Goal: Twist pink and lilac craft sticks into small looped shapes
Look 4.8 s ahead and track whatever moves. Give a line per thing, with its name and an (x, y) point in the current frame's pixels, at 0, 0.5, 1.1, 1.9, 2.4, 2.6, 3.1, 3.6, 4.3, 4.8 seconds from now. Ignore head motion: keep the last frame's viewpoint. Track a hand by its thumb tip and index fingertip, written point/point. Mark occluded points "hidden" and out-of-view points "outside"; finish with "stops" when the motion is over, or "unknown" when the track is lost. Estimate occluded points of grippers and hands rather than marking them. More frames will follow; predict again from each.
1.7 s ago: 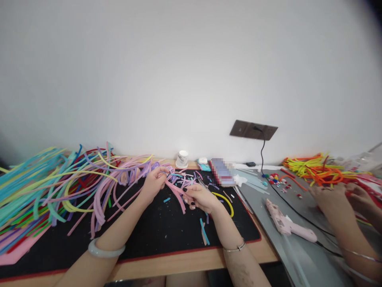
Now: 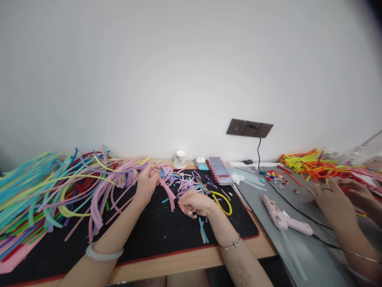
bunch of pink pipe cleaners: (168, 191) (171, 199) (182, 202) (184, 196) (185, 201) (183, 205) (183, 207) (182, 209) (183, 204) (182, 208)
left hand: (160, 173)/(159, 170) (171, 177)/(168, 174) (177, 184)/(176, 183) (176, 178)/(173, 185) (178, 182)/(171, 189) (179, 184)/(172, 190) (179, 188)/(174, 192) (178, 186)/(172, 191) (177, 182)/(170, 188) (180, 185)/(173, 191)
right hand: (177, 202)/(182, 211) (193, 175)/(193, 184) (172, 196)/(174, 203) (179, 192)/(182, 198) (178, 192)/(176, 198) (177, 195)/(177, 200) (179, 199)/(175, 198) (183, 210)/(175, 205) (185, 207)/(178, 198) (181, 198)/(179, 197)

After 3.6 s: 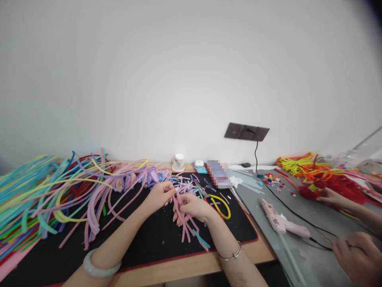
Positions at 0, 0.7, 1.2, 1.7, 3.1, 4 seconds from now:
bunch of pink pipe cleaners: (181, 213) (182, 208) (181, 212) (182, 213) (177, 198) (186, 203)
left hand: (177, 190)/(171, 195) (176, 185)/(169, 191) (179, 189)/(172, 194) (180, 190)/(173, 196) (172, 181)/(167, 188) (177, 182)/(171, 191)
right hand: (182, 214)/(174, 209) (184, 211)/(177, 202) (180, 202)/(178, 200) (177, 207)/(173, 204) (178, 213)/(173, 210) (178, 190)/(183, 201)

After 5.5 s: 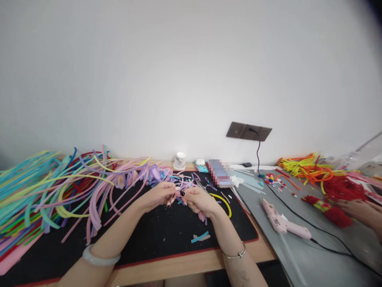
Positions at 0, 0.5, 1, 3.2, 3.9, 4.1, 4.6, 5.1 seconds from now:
bunch of pink pipe cleaners: (187, 202) (185, 199) (185, 196) (162, 202) (161, 200) (161, 198) (163, 213) (164, 209)
long lilac pipe cleaner: hidden hidden hidden (143, 104) (194, 173) (198, 175) (209, 219) (205, 216)
left hand: (180, 188)/(173, 195) (181, 187)/(175, 191) (181, 184)/(174, 188) (166, 172)/(163, 179) (156, 167)/(165, 173) (158, 167)/(166, 171) (180, 182)/(182, 188) (177, 179)/(182, 182)
right hand: (182, 193)/(187, 202) (183, 192)/(187, 201) (182, 191)/(187, 199) (142, 133)/(137, 126) (201, 171)/(199, 176) (201, 173)/(198, 178) (185, 191)/(185, 199) (187, 184)/(189, 190)

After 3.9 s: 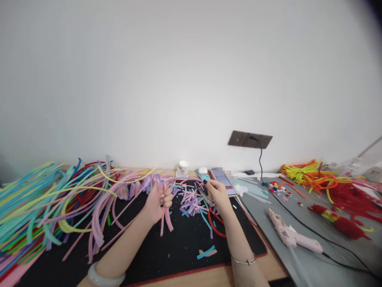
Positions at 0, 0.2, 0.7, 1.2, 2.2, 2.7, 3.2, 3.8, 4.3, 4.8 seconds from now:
bunch of pink pipe cleaners: (165, 211) (165, 210) (168, 226) (169, 222) (168, 215) (167, 215) (173, 209) (168, 212) (165, 214) (166, 211)
long lilac pipe cleaner: (198, 183) (202, 185) (216, 232) (211, 229) (201, 232) (203, 230) (201, 221) (196, 208) (181, 191) (182, 194)
left hand: (160, 177)/(169, 183) (162, 177)/(170, 181) (185, 193)/(186, 199) (181, 190)/(186, 193) (182, 187)/(181, 197) (184, 189)/(188, 191) (186, 193)/(189, 197) (185, 191)/(188, 195) (181, 184)/(176, 195) (186, 196)/(176, 209)
right hand: (205, 180)/(203, 186) (205, 183)/(202, 188) (189, 202)/(190, 210) (192, 194)/(194, 201) (186, 198)/(187, 204) (186, 198)/(185, 204) (187, 199)/(188, 207) (188, 197)/(186, 206) (183, 208)/(183, 198) (189, 193)/(191, 197)

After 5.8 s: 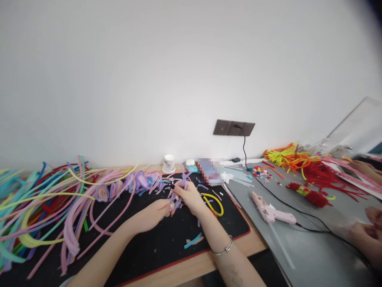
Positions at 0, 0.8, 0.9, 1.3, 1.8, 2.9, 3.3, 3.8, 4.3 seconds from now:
long lilac pipe cleaner: (178, 194) (182, 187) stops
left hand: (175, 203)/(172, 216) (173, 199)/(169, 214) (170, 196)/(167, 210) (166, 193)/(163, 203) (166, 194)/(163, 203) (166, 195)/(164, 204) (169, 195)/(165, 205) (167, 194)/(165, 205) (169, 192)/(166, 203)
right hand: (172, 185)/(173, 193) (187, 174)/(188, 180) (188, 174)/(190, 180) (190, 174)/(192, 180) (192, 172)/(196, 180) (172, 187)/(175, 197) (173, 185)/(176, 196) (173, 185)/(177, 196) (175, 183)/(179, 194)

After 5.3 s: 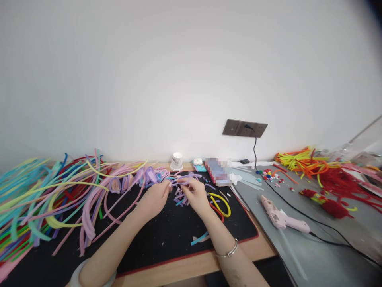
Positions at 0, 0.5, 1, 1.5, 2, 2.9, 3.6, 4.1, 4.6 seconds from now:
bunch of pink pipe cleaners: hidden hidden hidden hidden hidden hidden (156, 208) (162, 211) (167, 214)
long lilac pipe cleaner: (181, 182) (187, 188) (183, 178) (179, 178) (171, 176) (178, 189) (186, 193) (187, 185) (189, 182)
left hand: (169, 185)/(170, 193) (173, 188)/(170, 199) (175, 189)/(171, 199) (176, 191)/(172, 201) (165, 181)/(163, 190) (174, 187)/(167, 197) (179, 191)/(172, 202) (180, 191)/(174, 202) (183, 195)/(182, 204)

